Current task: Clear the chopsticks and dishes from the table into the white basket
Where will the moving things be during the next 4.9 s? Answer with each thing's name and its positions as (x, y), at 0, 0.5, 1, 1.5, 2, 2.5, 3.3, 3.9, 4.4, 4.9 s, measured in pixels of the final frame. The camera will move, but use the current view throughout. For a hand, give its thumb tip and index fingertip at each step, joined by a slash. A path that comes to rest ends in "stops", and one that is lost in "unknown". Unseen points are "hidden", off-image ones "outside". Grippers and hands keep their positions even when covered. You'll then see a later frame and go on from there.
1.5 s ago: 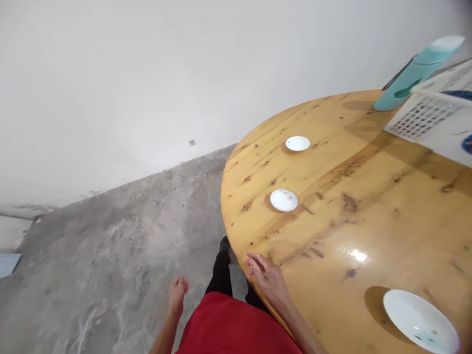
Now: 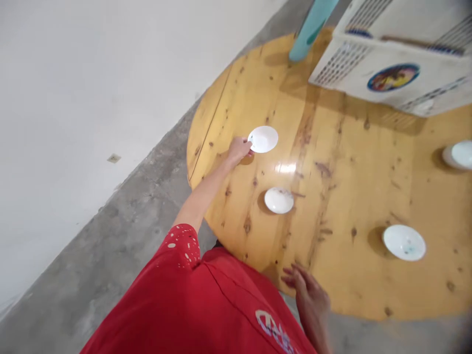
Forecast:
small white dish: (263, 140) (279, 196) (278, 198) (276, 197) (287, 218) (383, 241) (400, 236) (402, 245) (395, 287) (438, 304)
left hand: (249, 147)/(252, 148) (264, 192)/(264, 198) (265, 192)/(263, 198) (266, 194)/(263, 196) (276, 213)/(274, 215) (365, 233)/(359, 235) (390, 233)/(381, 226) (388, 241)/(373, 234) (377, 282)/(365, 270) (422, 299)/(405, 288)
right hand: (293, 271)/(289, 270) (297, 208)/(291, 210) (292, 202)/(284, 204) (287, 203)/(280, 206) (299, 227)/(292, 230) (404, 252)/(383, 246) (418, 243)/(405, 235) (421, 254)/(397, 255) (421, 300)/(392, 293) unknown

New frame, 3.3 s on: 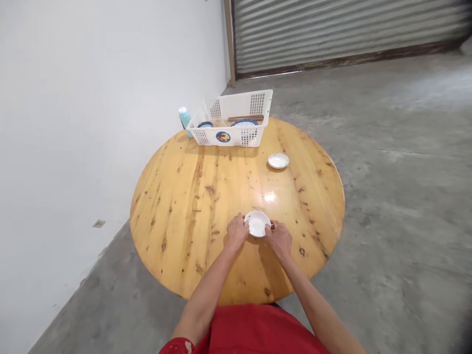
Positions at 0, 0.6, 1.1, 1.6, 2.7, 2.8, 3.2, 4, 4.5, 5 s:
small white dish: (257, 223) (258, 230) (259, 266) (281, 270) (454, 240) (452, 220) (417, 176) (311, 151) (286, 156) (282, 156)
left hand: (245, 223)/(245, 220) (248, 230)/(249, 228) (249, 265)/(250, 260) (268, 267)/(268, 264) (425, 239)/(409, 239) (426, 223)/(413, 224) (399, 182)/(391, 186) (303, 164)/(302, 165) (283, 167)/(285, 166) (280, 167)/(282, 167)
right hand: (268, 225)/(268, 222) (264, 232)/(265, 240) (267, 268)/(267, 273) unknown

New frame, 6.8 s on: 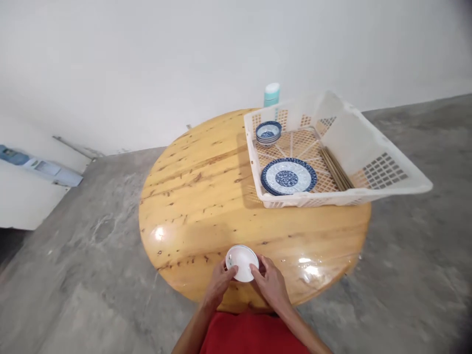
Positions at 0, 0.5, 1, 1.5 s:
small white dish: (242, 263) (247, 277) (253, 279) (313, 168)
left hand: (241, 266)/(240, 259) (245, 285)/(246, 270) (247, 287)/(250, 273) (302, 171)/(303, 178)
right hand: (252, 263)/(251, 258) (257, 279)/(258, 274) (254, 282)/(257, 276) (312, 169)/(308, 174)

